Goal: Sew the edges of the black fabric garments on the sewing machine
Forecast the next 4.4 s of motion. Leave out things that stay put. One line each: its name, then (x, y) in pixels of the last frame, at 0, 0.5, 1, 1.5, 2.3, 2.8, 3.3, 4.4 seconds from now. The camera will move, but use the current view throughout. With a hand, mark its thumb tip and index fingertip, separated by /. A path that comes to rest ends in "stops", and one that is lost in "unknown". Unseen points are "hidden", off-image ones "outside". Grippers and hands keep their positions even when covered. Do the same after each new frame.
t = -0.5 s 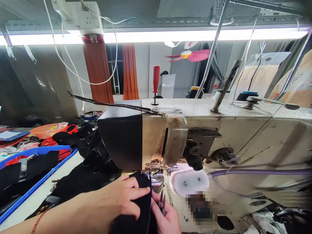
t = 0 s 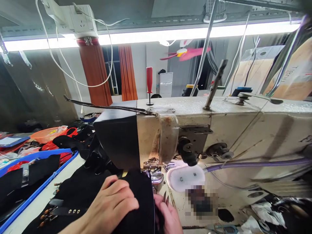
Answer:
black garment with buckle strap: (97, 200) (99, 206) (101, 207) (102, 207) (99, 203) (99, 195) (99, 206) (96, 220)
small metal thread snips: (165, 202) (156, 211) (155, 203) (157, 201) (164, 215) (161, 197) hidden outside
left hand: (128, 202)/(136, 206) (124, 206)/(125, 219) (126, 210)/(134, 211) (128, 207)/(133, 196) (140, 216)/(150, 213) (140, 198)/(149, 199) outside outside
right hand: (155, 195)/(148, 192) (145, 203)/(140, 208) (150, 193)/(133, 200) (141, 195)/(135, 189) (151, 207)/(141, 199) (147, 193)/(144, 192) unknown

